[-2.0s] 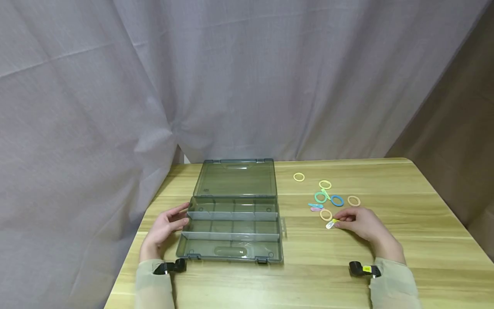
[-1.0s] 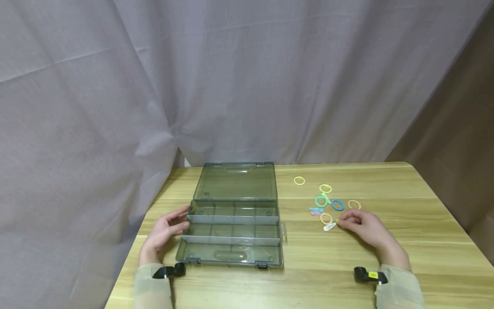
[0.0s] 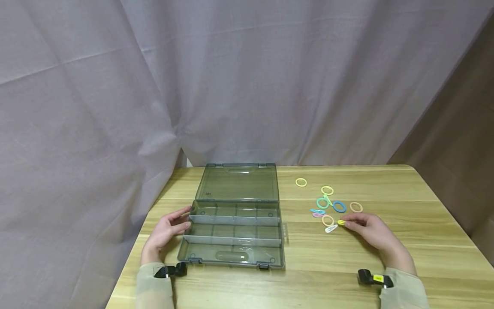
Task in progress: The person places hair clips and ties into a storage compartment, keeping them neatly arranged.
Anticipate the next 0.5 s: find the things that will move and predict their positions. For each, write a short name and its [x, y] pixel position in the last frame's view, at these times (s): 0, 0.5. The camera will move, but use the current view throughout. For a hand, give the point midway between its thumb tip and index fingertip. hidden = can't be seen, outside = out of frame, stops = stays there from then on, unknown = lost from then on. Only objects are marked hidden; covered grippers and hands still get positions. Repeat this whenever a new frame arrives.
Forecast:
yellow hair clip: [342, 223] [306, 211]
right hand: [349, 221] [314, 211]

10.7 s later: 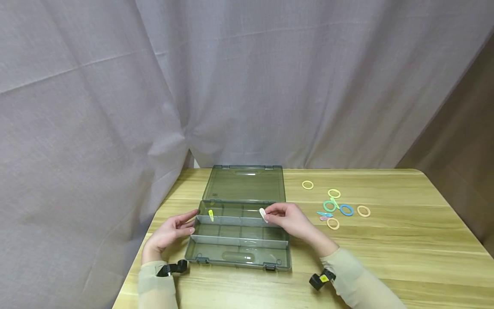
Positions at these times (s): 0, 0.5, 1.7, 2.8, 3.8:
white hair clip: [263, 214] [235, 212] [220, 212] stops
right hand: [273, 216] [244, 214] [228, 213] [232, 213] [261, 207]

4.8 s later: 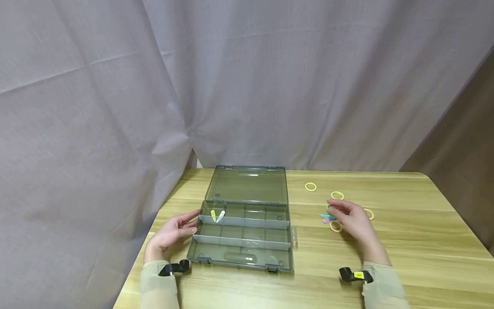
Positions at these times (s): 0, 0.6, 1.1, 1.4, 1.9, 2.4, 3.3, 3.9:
light blue hair clip: [328, 216] [328, 216] [326, 217] [326, 216] [326, 216] [327, 215] [328, 209] [294, 205]
right hand: [335, 204] [339, 214] [338, 215] [338, 215] [337, 215] [337, 213] [339, 203] [301, 199]

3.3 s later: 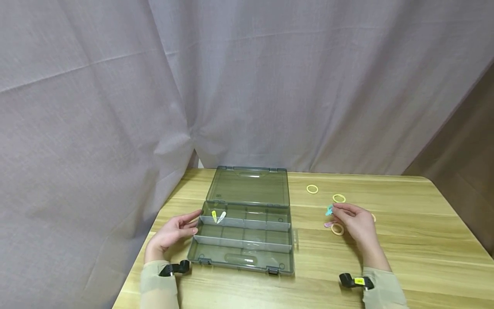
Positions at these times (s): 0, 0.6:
light blue hair clip: [330, 211] [296, 207]
right hand: [340, 205] [302, 201]

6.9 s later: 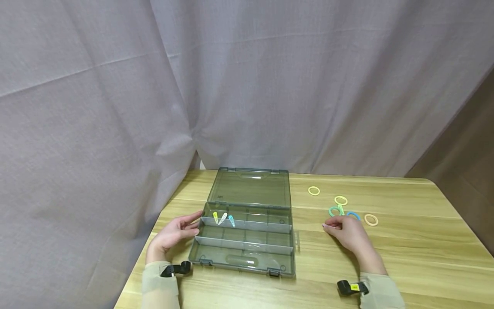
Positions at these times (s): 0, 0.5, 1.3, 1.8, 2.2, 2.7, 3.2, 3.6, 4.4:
pink hair clip: [326, 226] [326, 222] [324, 218] [320, 212] [306, 214] [269, 210] [247, 212] [241, 212] [239, 219]
right hand: [332, 225] [332, 222] [330, 216] [326, 212] [313, 214] [276, 211] [254, 213] [249, 213] [249, 218]

